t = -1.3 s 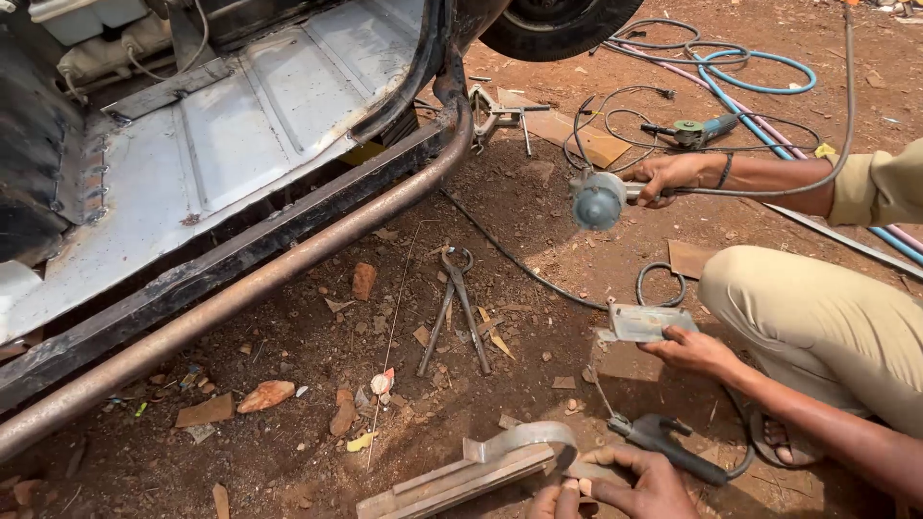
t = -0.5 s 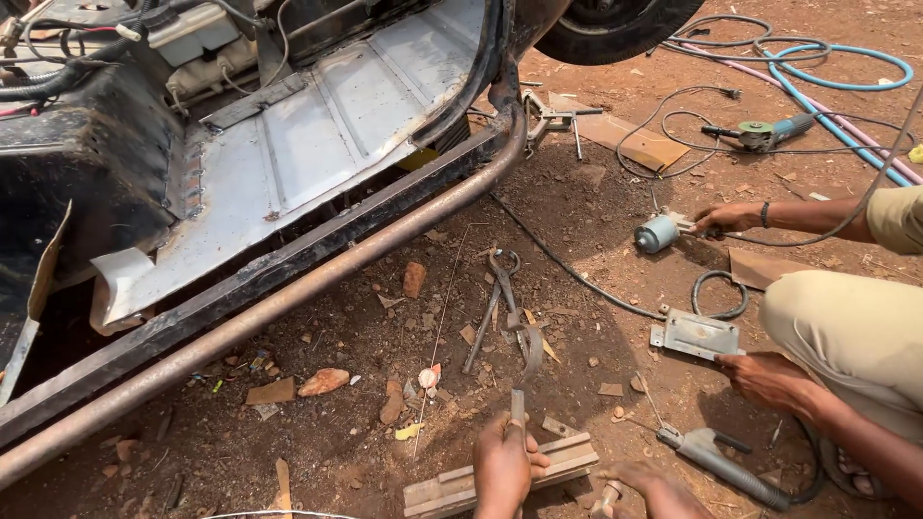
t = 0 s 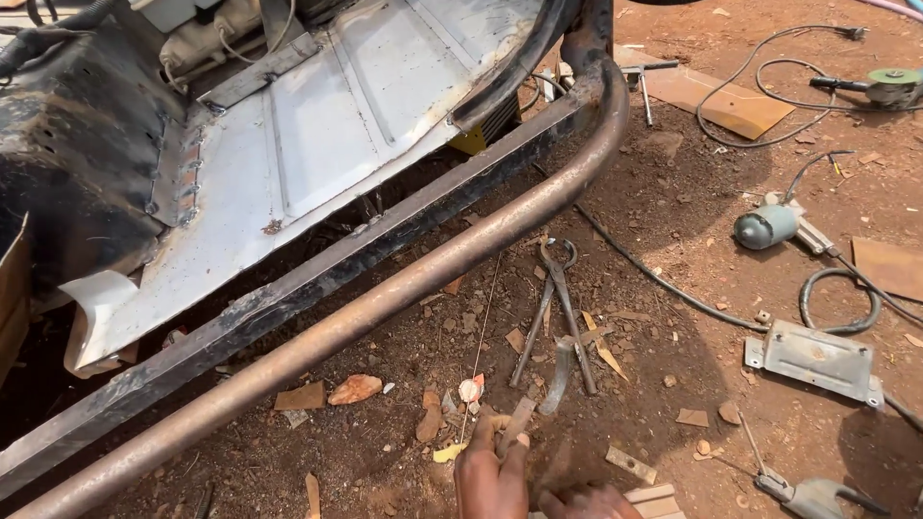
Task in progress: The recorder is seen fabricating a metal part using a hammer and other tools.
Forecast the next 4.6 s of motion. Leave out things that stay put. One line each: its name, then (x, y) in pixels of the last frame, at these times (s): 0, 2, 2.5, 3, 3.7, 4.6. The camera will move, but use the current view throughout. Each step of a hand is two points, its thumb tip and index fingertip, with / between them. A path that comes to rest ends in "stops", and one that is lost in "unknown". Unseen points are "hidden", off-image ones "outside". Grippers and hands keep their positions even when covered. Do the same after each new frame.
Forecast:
curved flat metal strip: (537, 401) hidden hidden hidden (607, 447) (618, 447)
short steel rail piece: (627, 507) (557, 453) (558, 497) stops
left hand: (513, 444)/(511, 432) (598, 501)/(564, 430) (574, 508)/(568, 485) (586, 512)/(559, 478) (573, 443)/(541, 404) (600, 427)/(589, 418)

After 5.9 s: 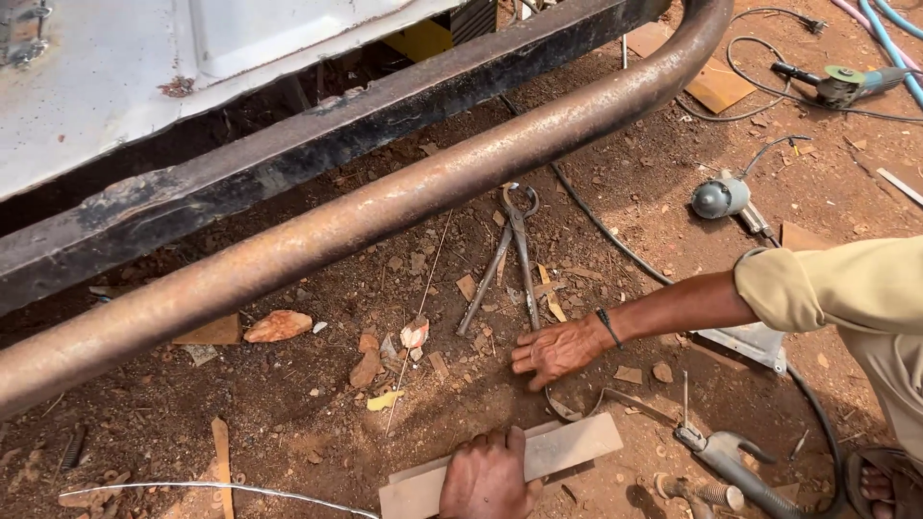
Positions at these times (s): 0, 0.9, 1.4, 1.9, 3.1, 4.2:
short steel rail piece: (500, 467) (489, 446) (487, 439) (499, 440) stops
hammer with threaded bolt head: (698, 492) (698, 492) (698, 492) (596, 389) (586, 396) (909, 341)
left hand: (529, 487)/(500, 437) (526, 462)/(493, 426) (529, 456)/(498, 422) (512, 455)/(495, 405) (523, 458)/(495, 416) (518, 449)/(503, 414)
right hand: (548, 363)/(522, 386) (621, 304)/(627, 296) (559, 326)/(570, 327) (556, 320)/(568, 324) (557, 318)/(572, 323) (564, 324)/(576, 329)

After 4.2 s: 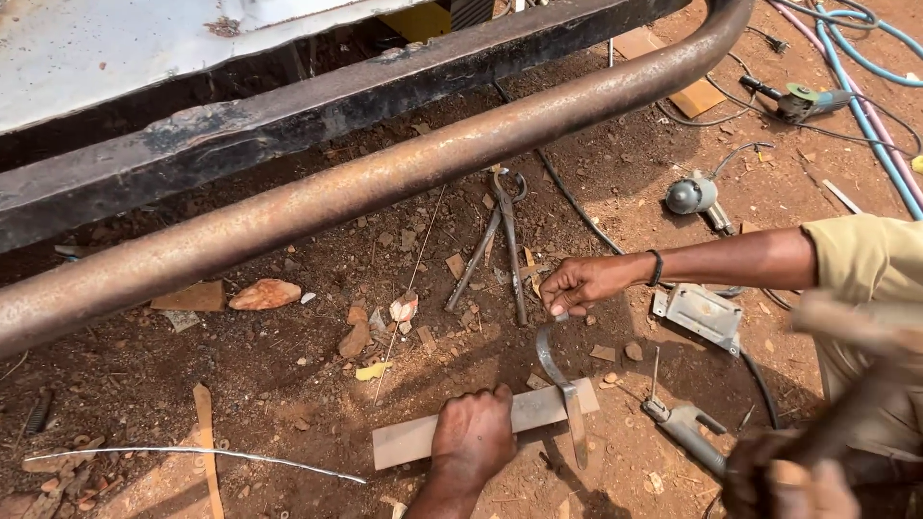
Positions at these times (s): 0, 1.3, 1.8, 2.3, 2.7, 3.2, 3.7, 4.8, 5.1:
hammer with threaded bolt head: (865, 329) (915, 378) (812, 353) (733, 334) (601, 398) (734, 362) (916, 311) (618, 387) (843, 326)
left hand: (502, 432)/(488, 398) (501, 434)/(493, 406) (491, 431)/(489, 402) (494, 431)/(491, 404) (493, 426)/(492, 404) (493, 428)/(492, 402) (488, 421)/(493, 399) (491, 425)/(492, 401) (485, 419)/(491, 400)
right hand: (551, 313)/(561, 319) (556, 320)/(561, 326) (556, 319)/(560, 326) (568, 324)/(571, 330) (571, 324)/(574, 330) (573, 322)/(574, 329) (569, 325)/(571, 329) (575, 322)/(574, 320) (575, 331)/(576, 326)

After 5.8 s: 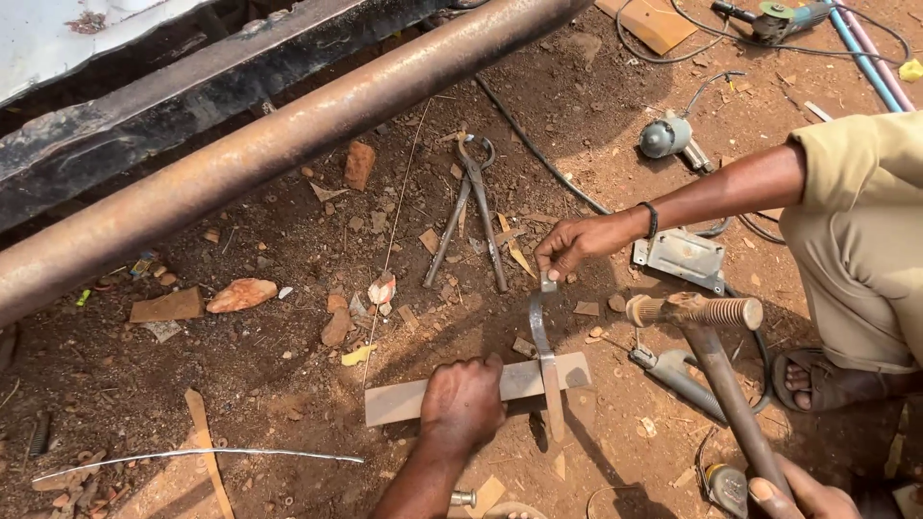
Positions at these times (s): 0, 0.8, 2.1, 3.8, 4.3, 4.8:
curved flat metal strip: (547, 356) (547, 356) (547, 356) (447, 392) (431, 390) (429, 399)
hammer with threaded bolt head: (692, 311) (654, 365) (634, 362) (621, 356) hidden hidden
left hand: (477, 392)/(483, 370) (489, 400)/(484, 374) (513, 409)/(494, 368) (457, 424)/(477, 441) (452, 417)/(473, 434) (454, 413)/(473, 430)
right hand: (554, 282)/(556, 288) (570, 287)/(576, 284) (750, 229)/(710, 212) (745, 241)/(706, 217) unknown

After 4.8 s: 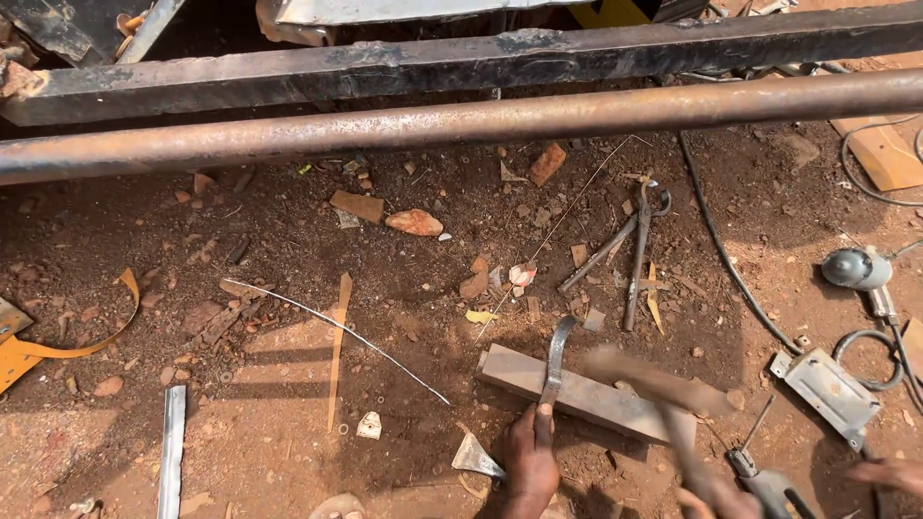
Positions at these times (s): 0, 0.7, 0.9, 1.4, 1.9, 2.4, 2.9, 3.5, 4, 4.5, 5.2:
curved flat metal strip: (552, 376) (555, 383) (550, 376) (507, 359) (515, 359) (518, 356) (512, 348) (513, 354) (506, 351) (511, 355) (504, 342)
hammer with threaded bolt head: hidden (585, 372) (767, 339) (535, 341) (656, 365) hidden hidden hidden (575, 296) (536, 337) (528, 332)
left hand: (543, 406)/(550, 431) (540, 410)/(546, 437) (529, 410)/(538, 434) (497, 393)/(503, 420) (504, 397)/(508, 420) (503, 390)/(507, 416) (502, 382)/(500, 406) (506, 388)/(512, 410) (498, 381)/(500, 411) stops

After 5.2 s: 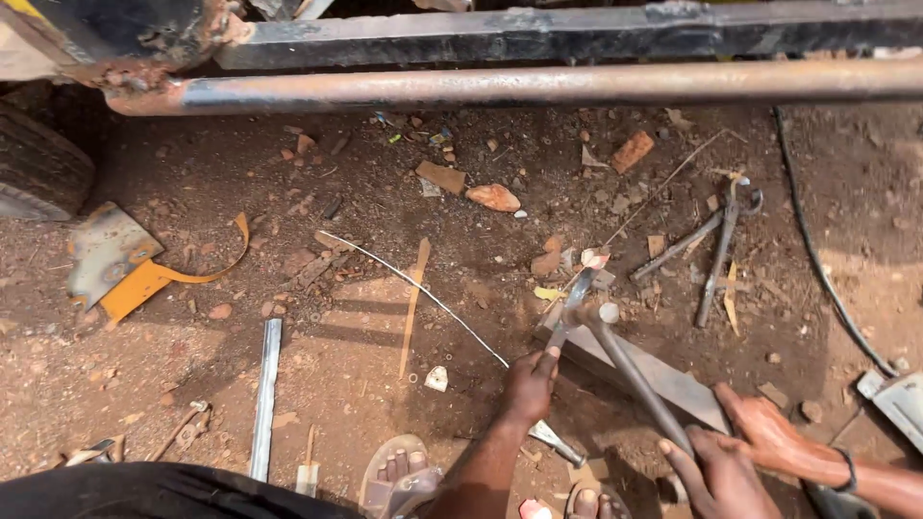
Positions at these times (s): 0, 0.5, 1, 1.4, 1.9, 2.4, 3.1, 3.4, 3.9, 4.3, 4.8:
heavy block-headed hammer: hidden (703, 501) hidden hidden hidden (635, 297) hidden hidden (617, 287) (661, 260) (762, 197)
right hand: (668, 448)/(678, 437) (702, 441)/(718, 412) (711, 432)/(720, 396) (707, 414)/(716, 381) unknown

